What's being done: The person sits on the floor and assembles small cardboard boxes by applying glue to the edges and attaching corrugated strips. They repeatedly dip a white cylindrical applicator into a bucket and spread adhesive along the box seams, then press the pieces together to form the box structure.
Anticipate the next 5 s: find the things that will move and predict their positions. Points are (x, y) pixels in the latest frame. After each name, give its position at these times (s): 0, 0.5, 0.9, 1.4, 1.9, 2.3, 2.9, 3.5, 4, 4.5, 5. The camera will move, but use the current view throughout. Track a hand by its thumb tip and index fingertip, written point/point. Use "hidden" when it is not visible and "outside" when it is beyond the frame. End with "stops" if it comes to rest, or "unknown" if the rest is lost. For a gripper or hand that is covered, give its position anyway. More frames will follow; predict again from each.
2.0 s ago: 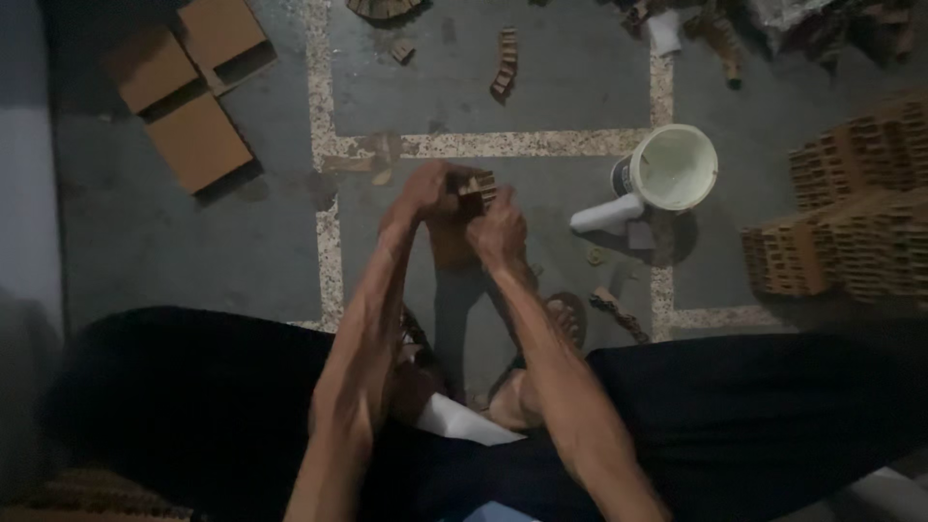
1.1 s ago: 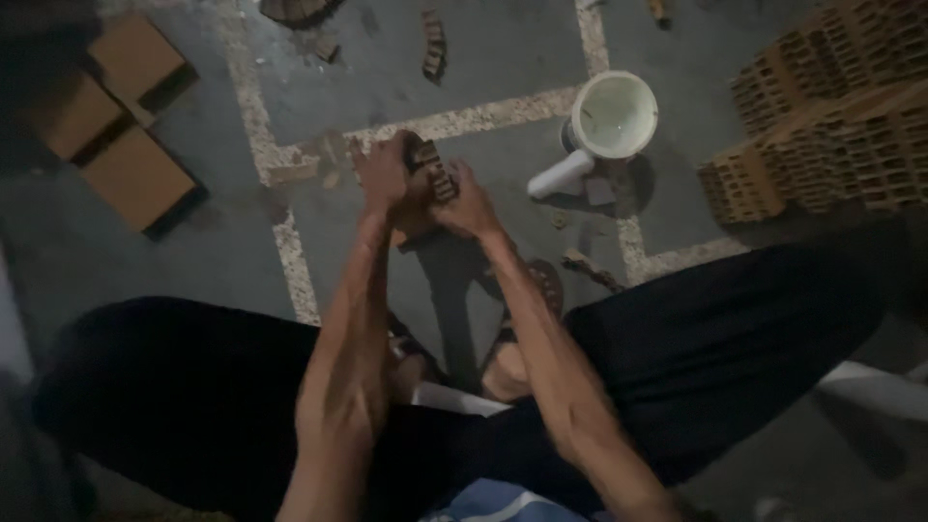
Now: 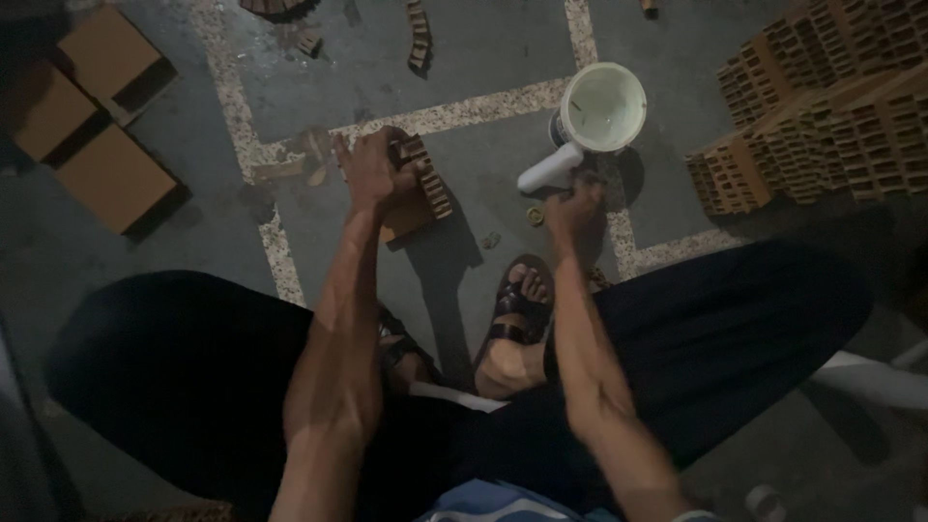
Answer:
left hand: (419, 170)/(401, 139) (418, 168)/(402, 137) (423, 173)/(399, 149) (426, 177)/(399, 150) (432, 187)/(399, 150) (428, 188)/(399, 152) (428, 178)/(395, 141) (428, 173)/(393, 141) (412, 166)/(397, 150) (419, 179)/(394, 150) (390, 184)/(359, 158)
right hand: (564, 195)/(575, 169) (573, 190)/(584, 173) (501, 184)/(508, 168) (437, 190)/(445, 180) (441, 192)/(448, 182) (463, 208)/(455, 196) (429, 172)/(407, 162) (441, 233)/(469, 185) (419, 192)/(416, 136) (407, 189)/(404, 145) (405, 195)/(399, 146)

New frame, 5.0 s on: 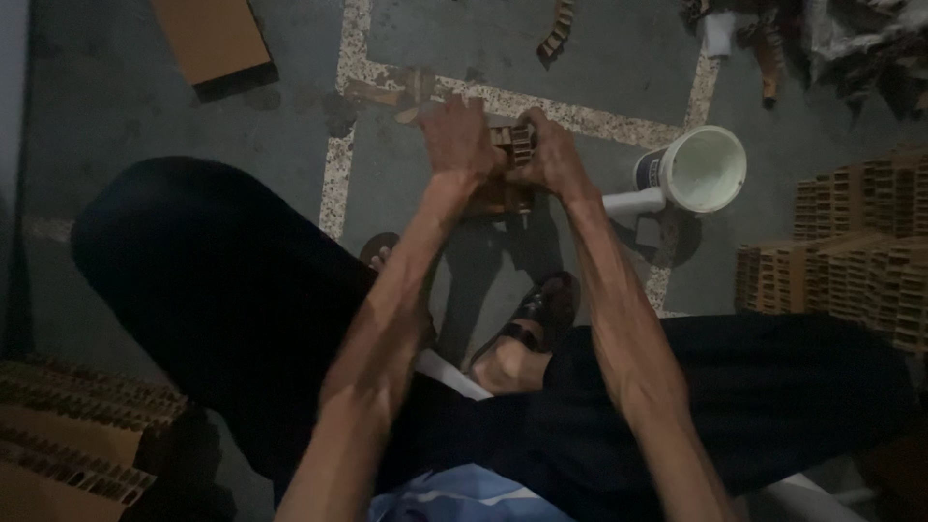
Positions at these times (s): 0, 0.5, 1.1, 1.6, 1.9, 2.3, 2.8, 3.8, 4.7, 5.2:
folded cardboard corner box: (496, 171) (481, 172) (477, 172) (480, 172) (479, 169) (486, 170) (485, 169) (485, 172) (489, 171) (490, 153)
left hand: (488, 155)/(471, 116) (431, 122)/(430, 100) (428, 134)/(421, 126) (380, 135)/(370, 124) (380, 140)/(369, 145) (524, 204)/(462, 154) (519, 209)/(470, 159) (529, 227)/(465, 186) (531, 228)/(486, 179) (500, 206)/(488, 141)
right hand: (499, 172)/(515, 122) (492, 183)/(515, 126) (487, 184)/(511, 129) (489, 184)/(515, 128) (489, 183)/(515, 124) (492, 177)/(520, 125) (491, 178)/(521, 126) (490, 179)/(526, 130) (493, 178)/(527, 130) (496, 162)/(562, 167)

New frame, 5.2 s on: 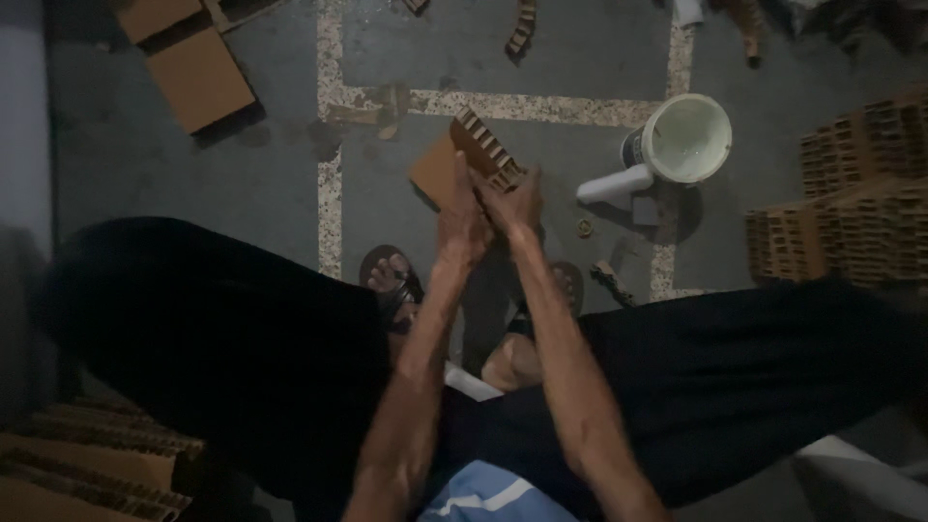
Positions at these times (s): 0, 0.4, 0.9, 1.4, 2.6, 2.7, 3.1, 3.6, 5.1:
folded cardboard corner box: (464, 164) (458, 161) (460, 165) (461, 167) (508, 246) (513, 257) (500, 280) (499, 273) (512, 287)
narrow corrugated cardboard strip: (610, 283) (610, 283) (610, 283) hidden (578, 300) (581, 308) (576, 343) (573, 357) (581, 295)
thin rubber band: hidden hidden hidden hidden (504, 240) (511, 250) (516, 277) (513, 272) (529, 287)
left hand: (482, 214)/(457, 153) (463, 206)/(459, 194) (462, 198)/(462, 196) (466, 213)/(460, 199) (445, 205)/(455, 204) (454, 221)/(464, 216) (480, 250)/(468, 239) (464, 250)/(457, 239) (494, 262)/(483, 253)
right hand: (471, 171)/(539, 164) (510, 183)/(505, 179) (522, 202)/(514, 187) (611, 259)/(621, 259) (570, 252)/(579, 248) (571, 264)/(578, 266) (568, 300)/(568, 301) (557, 315)/(558, 316) (589, 233)/(583, 230)

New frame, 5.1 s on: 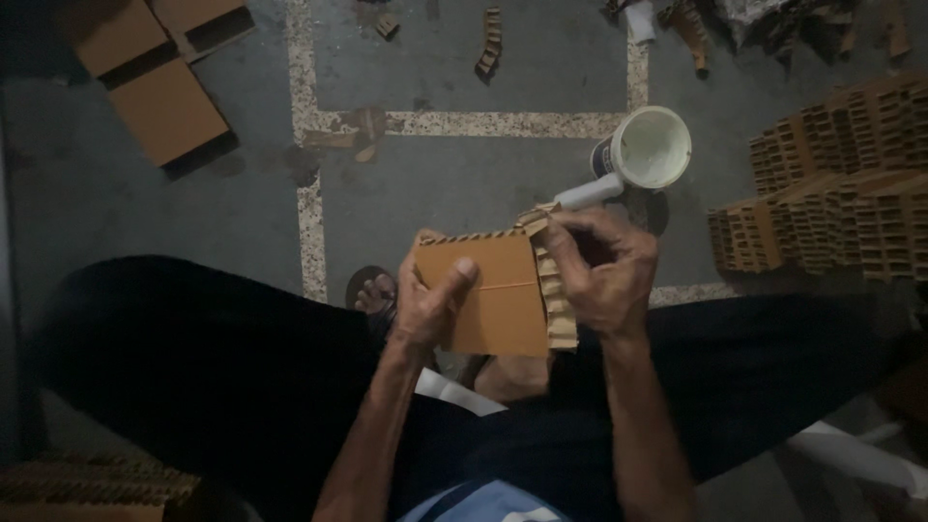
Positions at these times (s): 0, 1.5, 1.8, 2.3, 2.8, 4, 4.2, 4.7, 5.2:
folded cardboard corner box: (487, 287) (508, 281) (498, 286) (494, 268) (495, 272) (501, 279) (504, 291) (499, 289) (496, 280)
narrow corrugated cardboard strip: (551, 284) (636, 274) (551, 291) (539, 315) (532, 366) (585, 357) (559, 323) (556, 309) (579, 257)
thin rubber band: (503, 286) (500, 280) (492, 280) (481, 278) (480, 291) (493, 293) (502, 301) (501, 298) (497, 290)
left hand: (468, 263)/(457, 256) (447, 256)/(454, 247) (451, 257)/(460, 248) (438, 245)/(448, 237) (435, 246)/(444, 236) (448, 257)/(451, 249) (466, 260)/(463, 254) (467, 261)/(467, 247) (457, 248)/(456, 242)
right hand: (555, 227)/(549, 225) (662, 219)/(650, 219) (545, 242)/(544, 235) (544, 268)/(543, 262) (535, 322)/(532, 307) (588, 310)/(588, 299) (556, 263)/(555, 255) (545, 243)/(543, 236) (590, 194)/(588, 180)

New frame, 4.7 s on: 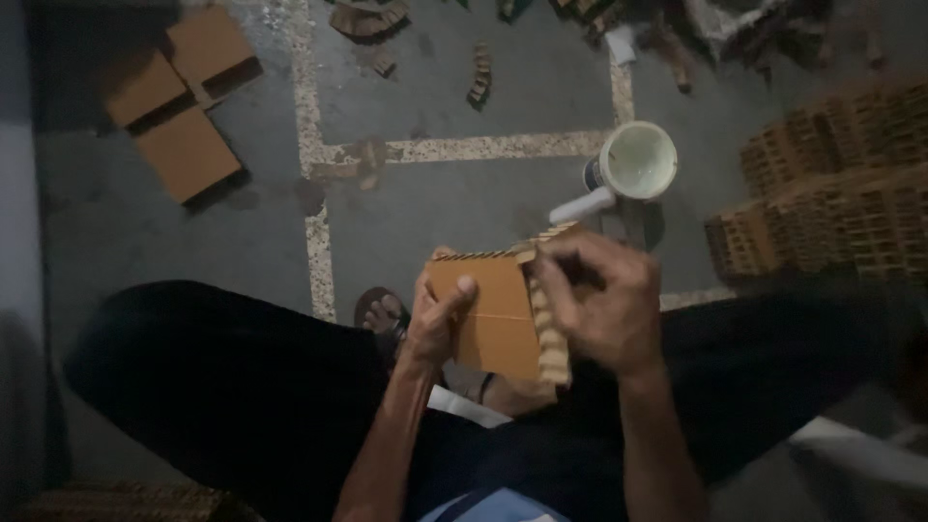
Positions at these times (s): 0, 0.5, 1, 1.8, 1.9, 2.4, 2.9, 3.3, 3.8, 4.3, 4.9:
folded cardboard corner box: (499, 307) (496, 298) (463, 227) (507, 204) (520, 199) hidden hidden hidden hidden hidden hidden
three-panel honeycomb cardboard blank: (180, 104) (180, 104) (180, 104) (180, 104) (180, 104) (180, 104) (180, 104) (167, 98) (349, 124) (463, 183) (439, 207)
narrow corrugated cardboard strip: (547, 320) (559, 272) (550, 362) (550, 316) (560, 320) (545, 330) (530, 340) (564, 290) (600, 305) stops
thin rubber band: (500, 316) (497, 309) (463, 231) (511, 225) (521, 234) hidden hidden hidden hidden hidden hidden
left hand: (466, 281)/(466, 269) (456, 270)/(456, 264) (417, 238)/(424, 221) (329, 242)/(336, 231) (302, 247)/(302, 237) (263, 221)/(248, 226) (204, 160)/(147, 169) (204, 163)/(159, 175) (402, 172)/(408, 174) (422, 213)/(356, 223) (393, 201)/(369, 181)
right hand: (538, 261)/(536, 254) (577, 214)/(574, 201) (524, 336)/(524, 333) (548, 255)/(536, 273) (559, 251)/(552, 270) (802, 194)/(772, 184) (519, 270)/(502, 272) (542, 269)/(560, 275) (480, 255)/(503, 209) (539, 232)/(539, 210) (571, 213)/(567, 200)

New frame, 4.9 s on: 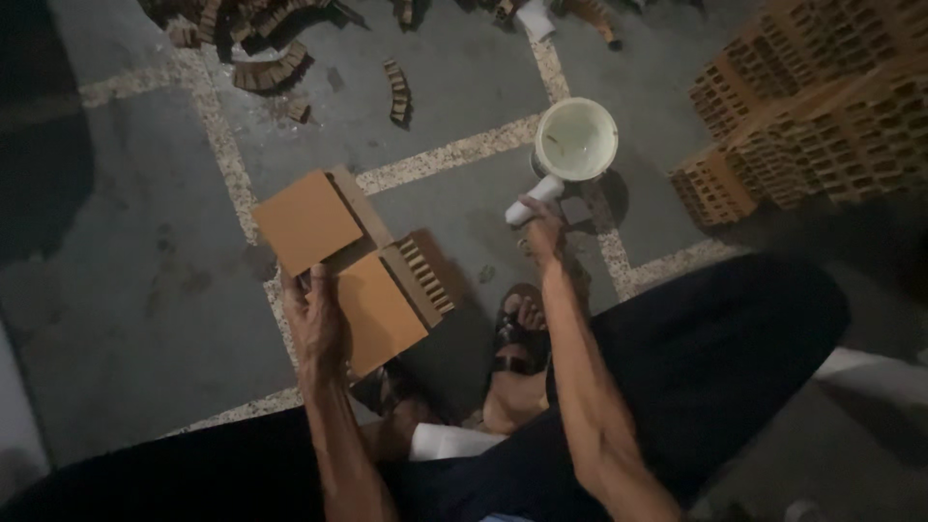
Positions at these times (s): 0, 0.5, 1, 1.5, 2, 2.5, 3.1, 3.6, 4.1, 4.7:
three-panel honeycomb cardboard blank: (360, 265) (363, 256) (378, 255) (392, 253) (382, 248) (359, 251) (358, 253) (360, 256) (374, 259) (389, 259)
white cylindrical glue applicator: (534, 200) (615, 131) (587, 146) (634, 131) (581, 179) (489, 305) (499, 312) (484, 286) (473, 257) (483, 243)
left hand: (319, 265)/(298, 245) (323, 264)/(299, 243) (334, 262)/(331, 244) (346, 259)/(338, 237) (353, 260)/(331, 236) (336, 270)/(321, 239) (331, 271)/(321, 238) (332, 273)/(329, 237) (349, 275)/(337, 243) (363, 274)/(354, 240)
right hand: (532, 214)/(525, 201) (596, 129)/(610, 116) (568, 147)/(590, 143) (643, 123)/(646, 125) (596, 166)/(586, 171) (476, 321)/(483, 302) (499, 329)/(490, 324) (487, 305)/(477, 287) (465, 281)/(465, 261) (475, 257)/(483, 242)

